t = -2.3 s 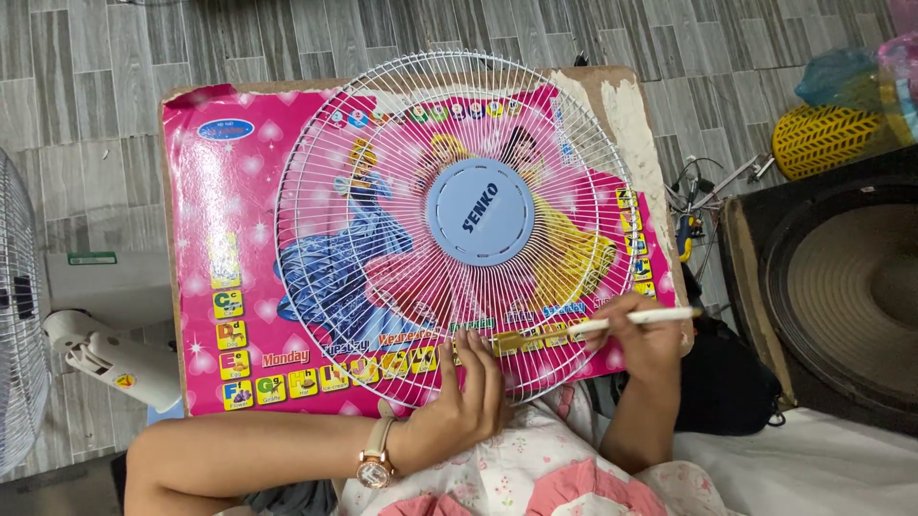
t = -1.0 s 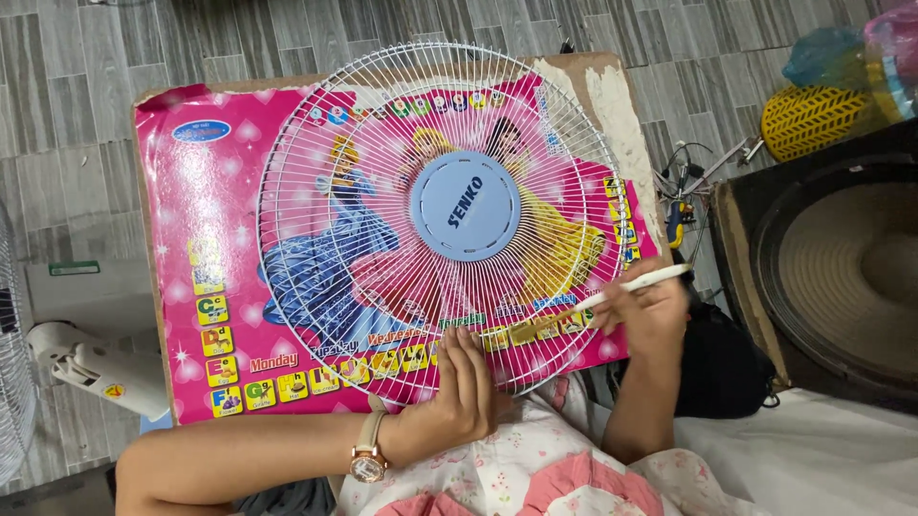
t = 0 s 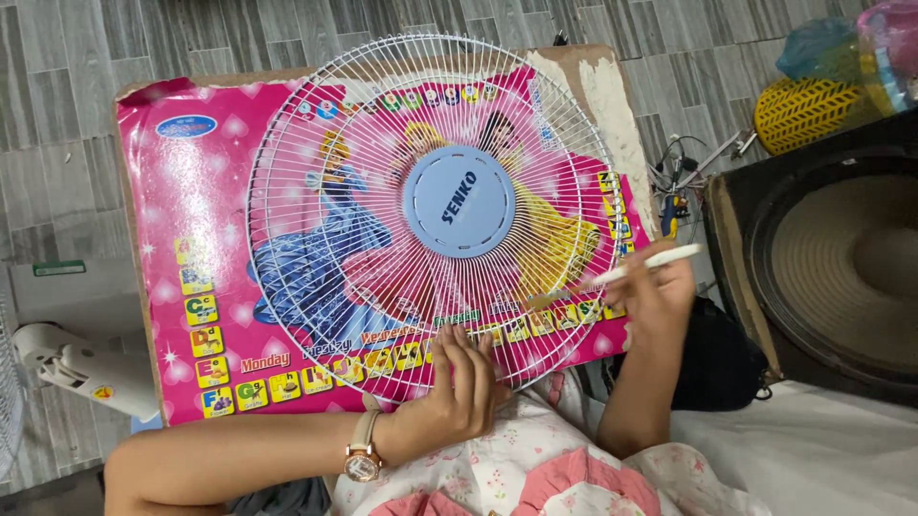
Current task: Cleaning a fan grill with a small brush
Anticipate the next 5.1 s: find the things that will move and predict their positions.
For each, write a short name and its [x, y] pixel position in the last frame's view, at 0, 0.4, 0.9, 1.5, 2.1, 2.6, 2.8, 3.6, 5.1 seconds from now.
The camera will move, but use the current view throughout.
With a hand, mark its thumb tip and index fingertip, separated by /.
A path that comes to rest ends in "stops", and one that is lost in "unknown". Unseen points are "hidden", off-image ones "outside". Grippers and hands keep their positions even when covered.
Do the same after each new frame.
small white-handled brush: [611, 277] [627, 258] [606, 247] [594, 233] [631, 286] [621, 291] [609, 324] [636, 278] [579, 275]
left hand: [501, 371]/[483, 328] [504, 374]/[483, 329] [499, 372]/[484, 329] [498, 368]/[484, 330] [480, 353]/[486, 328] [490, 368]/[480, 331] [477, 370]/[445, 324] [485, 360]/[483, 341] [488, 358]/[476, 344]
right hand: [631, 257]/[642, 258] [645, 241]/[655, 244] [623, 229]/[634, 231] [600, 218]/[610, 221] [631, 266]/[620, 240] [622, 273]/[609, 245] [608, 307]/[588, 282] [648, 265]/[641, 270] [600, 249]/[591, 257]

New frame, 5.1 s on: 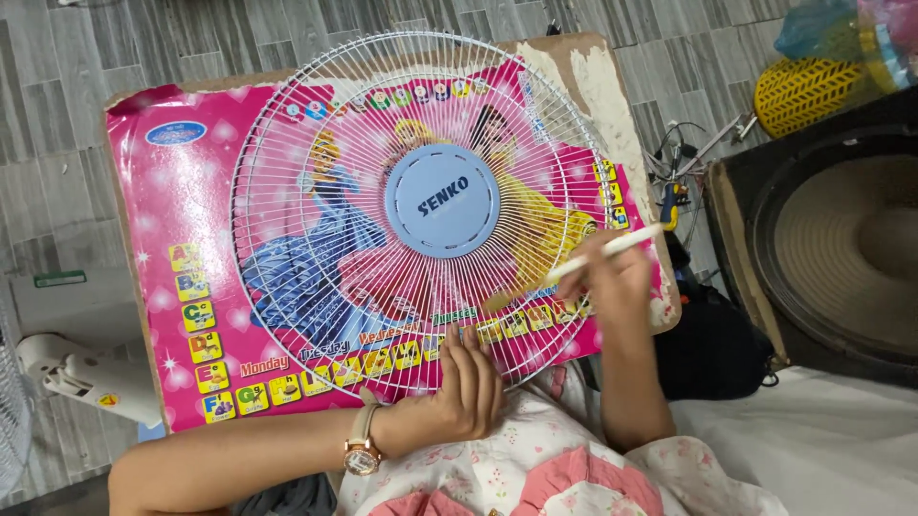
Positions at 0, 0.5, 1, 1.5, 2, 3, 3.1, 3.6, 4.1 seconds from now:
small white-handled brush: [574, 267] [578, 244] [611, 224] [613, 231] [667, 265] [674, 294] [649, 281] [619, 291] [602, 296]
left hand: [483, 353]/[470, 339] [483, 351]/[474, 340] [483, 354]/[474, 340] [484, 354]/[474, 335] [480, 355]/[474, 341] [493, 375]/[468, 325] [476, 357]/[469, 326] [475, 351]/[468, 325] [482, 356]/[470, 325]
right hand: [593, 240]/[586, 249] [611, 220]/[600, 225] [624, 214]/[618, 216] [625, 220]/[619, 223] [670, 224]/[653, 242] [720, 261]/[665, 278] [683, 255]/[652, 270] [626, 272]/[624, 285] [612, 264]/[633, 281]

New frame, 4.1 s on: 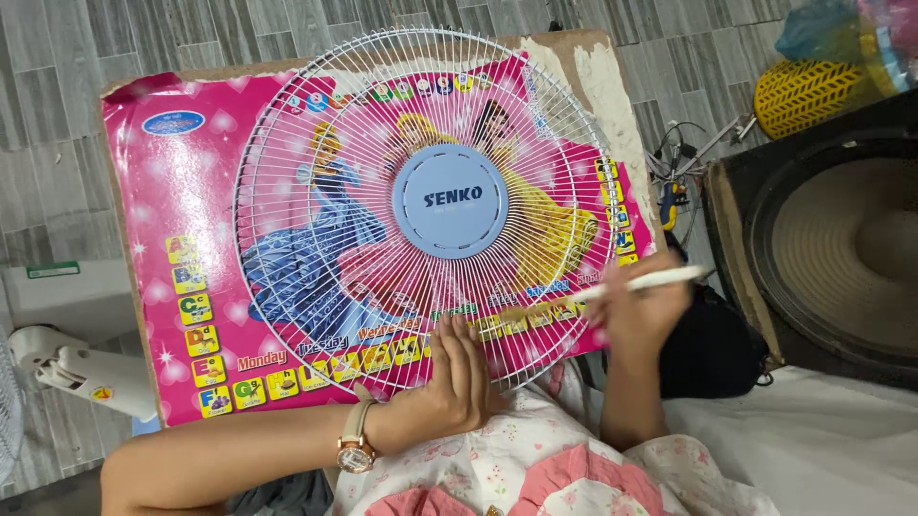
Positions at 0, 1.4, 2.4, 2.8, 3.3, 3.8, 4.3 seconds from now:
small white-handled brush: [602, 292] [606, 260] [588, 287] [675, 250] [661, 257] [598, 278] [662, 241]
left hand: [481, 353]/[470, 321] [490, 358]/[469, 320] [475, 343]/[469, 321] [476, 346]/[469, 322] [495, 363]/[471, 321] [477, 343]/[467, 320] [503, 376]/[470, 321]
right hand: [612, 261]/[633, 278] [614, 244]/[642, 247] [598, 261]/[623, 264] [704, 240]/[682, 239] [661, 245]/[646, 249] [615, 259]/[600, 263] [674, 230]/[656, 237]

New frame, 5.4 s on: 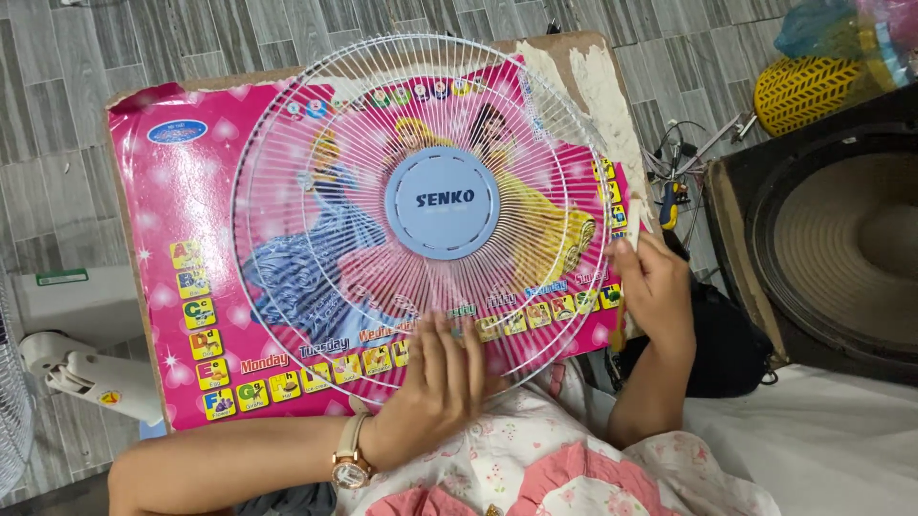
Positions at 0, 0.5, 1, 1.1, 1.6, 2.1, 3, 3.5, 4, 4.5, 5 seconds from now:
white wire fan grill with blue hub: [435, 208] [429, 208] [427, 208] [429, 208] [424, 206] [432, 211] [429, 211] [428, 208] [416, 218] stops
small white-handled brush: [627, 265] [638, 259] [578, 286] [628, 239] [562, 274] [634, 203] [600, 191] [624, 224] [618, 303] [564, 288] [626, 215]
left hand: [502, 369]/[462, 314] [507, 384]/[499, 337] [502, 373]/[491, 338] [500, 370]/[496, 339] [496, 370]/[497, 342] [493, 369]/[501, 344] [490, 364]/[499, 342] [506, 375]/[500, 339] [481, 377]/[469, 329] [504, 374]/[475, 337] [506, 374]/[477, 335]
right hand: [621, 246]/[609, 251] [652, 246]/[635, 252] [592, 261]/[580, 268] [628, 227]/[616, 235] [587, 246]/[576, 251] [625, 196]/[615, 200] [592, 184]/[582, 189] [613, 218]/[605, 224] [619, 280]/[598, 287] [580, 262]/[571, 270] [620, 206]/[609, 213]

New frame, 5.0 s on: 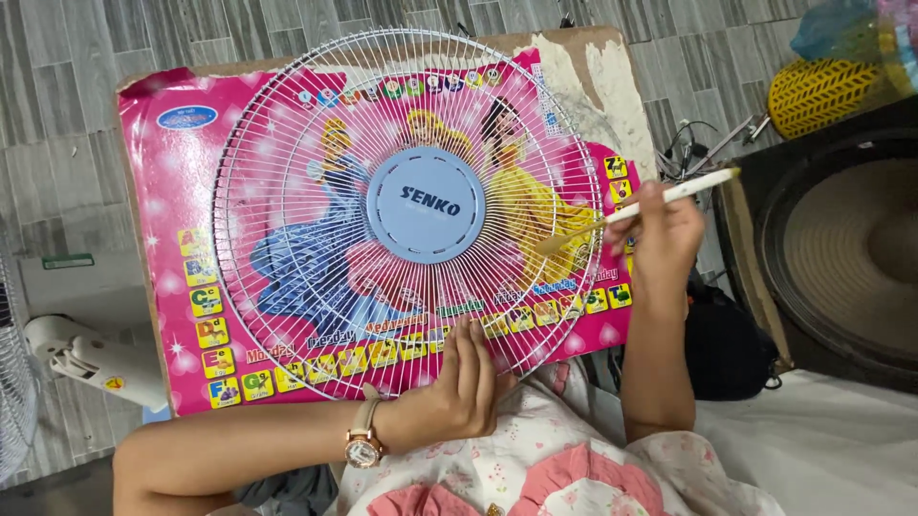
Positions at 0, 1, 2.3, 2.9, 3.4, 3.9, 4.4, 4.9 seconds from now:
small white-handled brush: [637, 209] [550, 201] [612, 294] [647, 246] [573, 290] [626, 257] [619, 274] [587, 262]
left hand: [509, 367]/[481, 327] [509, 367]/[477, 326] [503, 360]/[475, 291] [512, 375]/[503, 334] [515, 377]/[498, 335] [519, 382]/[517, 316] [515, 374]/[495, 314] [511, 371]/[475, 328]
right hand: [631, 199]/[619, 206] [560, 173]/[551, 181] [602, 282]/[589, 276] [646, 236]/[639, 240] [588, 266]/[591, 261] [618, 218]/[605, 228] [613, 245]/[599, 251] [620, 241]/[615, 246]

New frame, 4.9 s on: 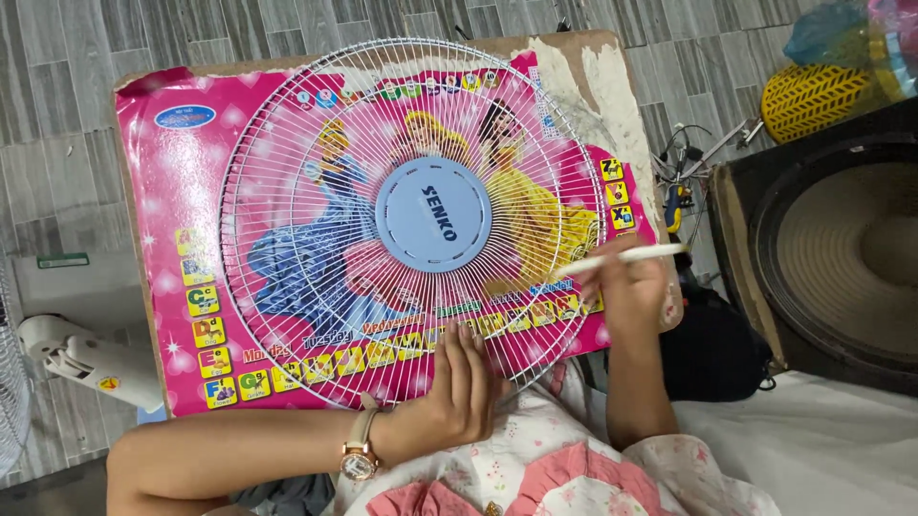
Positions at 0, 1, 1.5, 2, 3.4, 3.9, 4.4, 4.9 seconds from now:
small white-handled brush: [585, 267] [591, 263] hidden hidden [559, 115] [566, 131] [573, 193] [591, 190]
left hand: [510, 374]/[474, 331] [507, 368]/[474, 333] [284, 407]/[268, 383] [459, 359]/[473, 317] [529, 381]/[543, 321] [522, 383]/[548, 350] stops

